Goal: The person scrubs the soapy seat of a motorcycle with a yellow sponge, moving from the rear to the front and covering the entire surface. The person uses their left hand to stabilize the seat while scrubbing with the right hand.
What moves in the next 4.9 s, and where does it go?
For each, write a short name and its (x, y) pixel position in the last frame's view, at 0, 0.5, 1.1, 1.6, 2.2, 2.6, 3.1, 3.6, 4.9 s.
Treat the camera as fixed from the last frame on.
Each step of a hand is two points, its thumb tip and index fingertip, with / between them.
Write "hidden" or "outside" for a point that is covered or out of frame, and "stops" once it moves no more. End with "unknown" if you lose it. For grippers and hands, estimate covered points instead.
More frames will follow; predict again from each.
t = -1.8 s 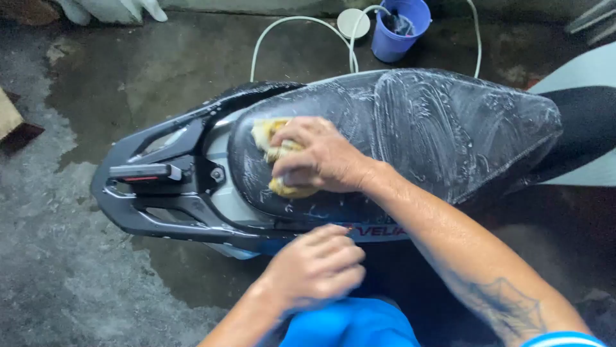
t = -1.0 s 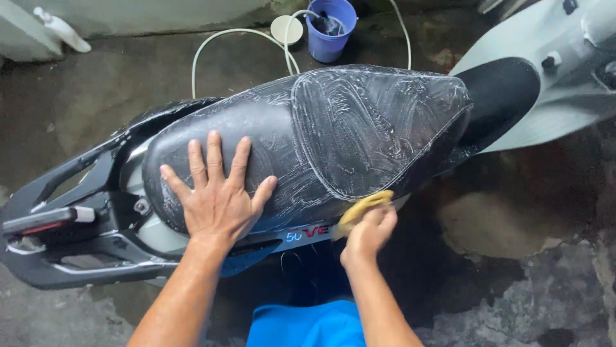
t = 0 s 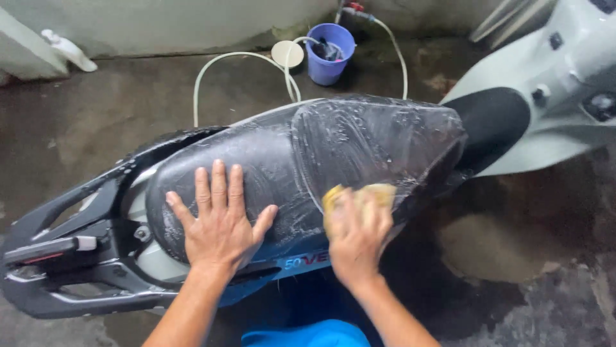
yellow sponge: (356, 204) (266, 146) (208, 141) (229, 127) (297, 100) (293, 116) (307, 180) (332, 169) (364, 91)
left hand: (275, 208)/(236, 166) (263, 200)/(234, 162) (264, 199)/(237, 184) (258, 201)/(235, 191) (258, 200)/(236, 189) (258, 201)/(235, 189) (256, 201)/(234, 187) (320, 177)/(284, 148) (357, 193)/(305, 134)
right hand: (337, 214)/(345, 193) (249, 162)/(250, 149) (197, 152)/(195, 145) (214, 120)/(228, 120) (292, 98)/(292, 99) (288, 106)/(292, 106) (297, 199)/(299, 184) (323, 181)/(321, 168) (357, 85)/(353, 86)

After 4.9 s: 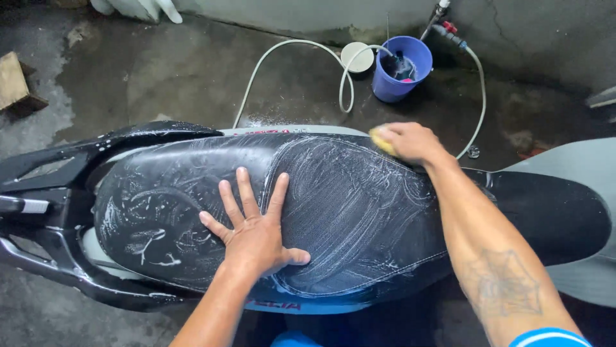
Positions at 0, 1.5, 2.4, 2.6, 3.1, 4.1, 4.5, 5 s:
yellow sponge: (387, 140) (497, 233) (446, 261) (472, 253) (503, 221) (442, 264) (402, 276) (346, 292)
left hand: (308, 263)/(281, 175) (314, 261)/(280, 174) (432, 242)/(376, 201) (428, 242)/(372, 201) (431, 241)/(370, 199) (427, 244)/(375, 200) (328, 269)/(331, 222) (307, 284)/(310, 226)
right hand: (379, 131)/(378, 128) (510, 225)/(512, 215) (472, 252)/(481, 256) (505, 238)/(500, 239) (513, 196)/(496, 193) (441, 265)/(459, 260) (403, 279)/(418, 279) (356, 291)/(375, 292)

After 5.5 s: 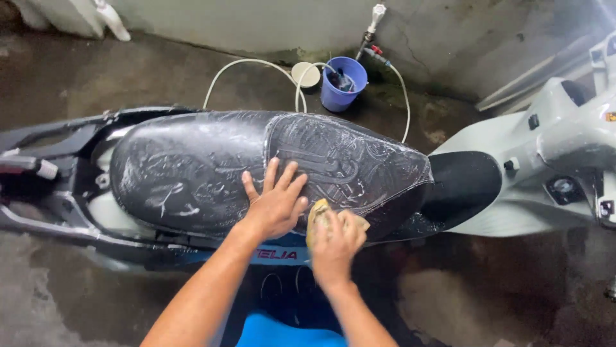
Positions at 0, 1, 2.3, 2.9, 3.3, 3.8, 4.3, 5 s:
yellow sponge: (330, 222) (295, 210) (225, 204) (180, 155) (199, 147) (188, 129) (154, 154) (182, 155)
left hand: (304, 199)/(305, 178) (316, 211)/(299, 202) (239, 210)/(229, 194) (199, 154)/(181, 143) (219, 146)/(208, 133) (202, 114)/(192, 116) (170, 153)/(156, 144) (189, 140)/(172, 139)
right hand: (321, 223)/(326, 212) (316, 215)/(348, 159) (315, 206)/(342, 154) (232, 227)/(282, 156) (230, 222)/(285, 155) stops

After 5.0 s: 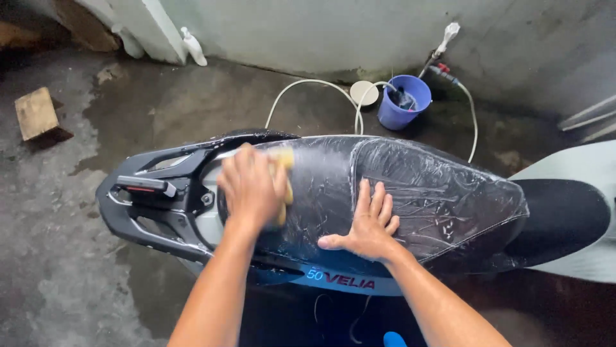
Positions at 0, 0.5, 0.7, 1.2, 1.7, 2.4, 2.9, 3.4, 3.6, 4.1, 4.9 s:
yellow sponge: (272, 181) (253, 161) (283, 213) (286, 208) (257, 171) (290, 192) (281, 161) (294, 191) (274, 155) (276, 149) (346, 136)
left hand: (279, 167)/(265, 166) (260, 146)/(243, 141) (292, 212)/(282, 201) (287, 202)/(276, 183) (269, 163)/(256, 154) (289, 191)/(281, 180) (289, 148)/(276, 144) (295, 245)/(259, 203) (326, 250)/(262, 203) (338, 246)/(266, 196) (342, 248)/(264, 195)
right hand: (317, 247)/(367, 181) (317, 246)/(368, 181) (315, 245)/(364, 180) (319, 250)/(365, 182) (319, 254)/(365, 182) (321, 253)/(367, 181) (321, 252)/(366, 180) (293, 222)/(281, 179) (257, 174)/(266, 143) (278, 164)/(273, 147) (340, 138)/(346, 128)

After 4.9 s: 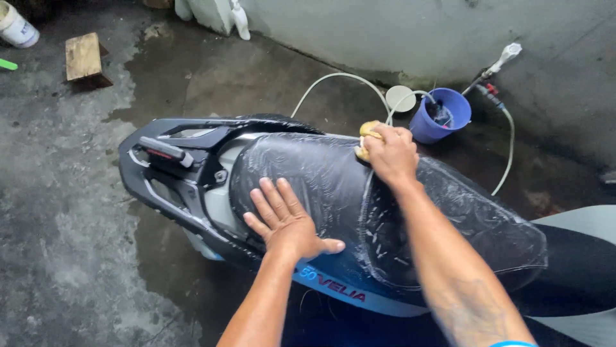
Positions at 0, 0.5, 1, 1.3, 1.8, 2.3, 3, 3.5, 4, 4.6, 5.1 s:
yellow sponge: (372, 141) (368, 159) (404, 194) (419, 194) (450, 179) (491, 199) (448, 201) (498, 235) (475, 203) (511, 229) (514, 279)
left hand: (344, 252)/(278, 183) (345, 227)/(277, 182) (352, 218)/(358, 192) (372, 261)/(357, 194) (369, 267)/(356, 192) (363, 264)/(354, 191) (390, 231)/(401, 213) (433, 264)/(444, 244) (426, 256)/(444, 234) (433, 259)/(450, 236) (418, 257)/(446, 236)
right hand: (366, 141)/(374, 132) (357, 167)/(361, 156) (403, 211)/(395, 192) (411, 209)/(406, 190) (446, 178)/(461, 177) (494, 195)/(502, 197) (433, 211)/(428, 189) (489, 238)/(491, 224) (479, 192)/(474, 188) (511, 228)/(510, 225) (523, 287)/(528, 283)

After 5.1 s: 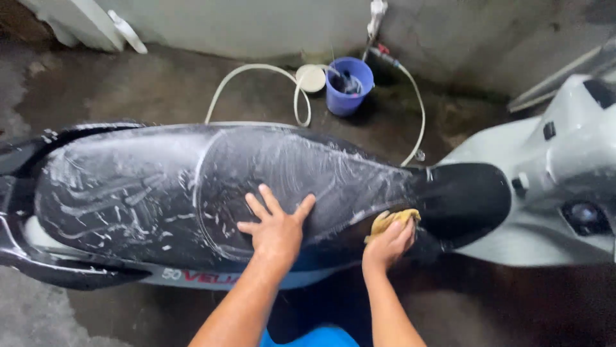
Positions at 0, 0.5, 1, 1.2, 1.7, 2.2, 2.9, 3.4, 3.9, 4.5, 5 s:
yellow sponge: (393, 224) (354, 262) (345, 267) (345, 254) (404, 211) (343, 199) (311, 206) (317, 171) (310, 185) (317, 146) (364, 175)
left hand: (283, 228)/(310, 200) (286, 227)/(311, 198) (284, 234)/(312, 198) (283, 239)/(313, 198) (289, 234)/(309, 199) (281, 231)/(297, 199) (277, 246)/(285, 202) (256, 226)/(273, 197) (263, 224)/(273, 198) (265, 242)/(277, 194) (275, 223)/(290, 195)
right hand: (398, 229)/(407, 224) (353, 258)/(342, 251) (349, 267)/(346, 253) (360, 250)/(349, 245) (417, 202)/(411, 208) (334, 208)/(343, 195) (304, 209)/(307, 194) (309, 184)/(316, 169) (304, 182)/(310, 166) (309, 147)/(322, 145) (359, 171)/(367, 161)

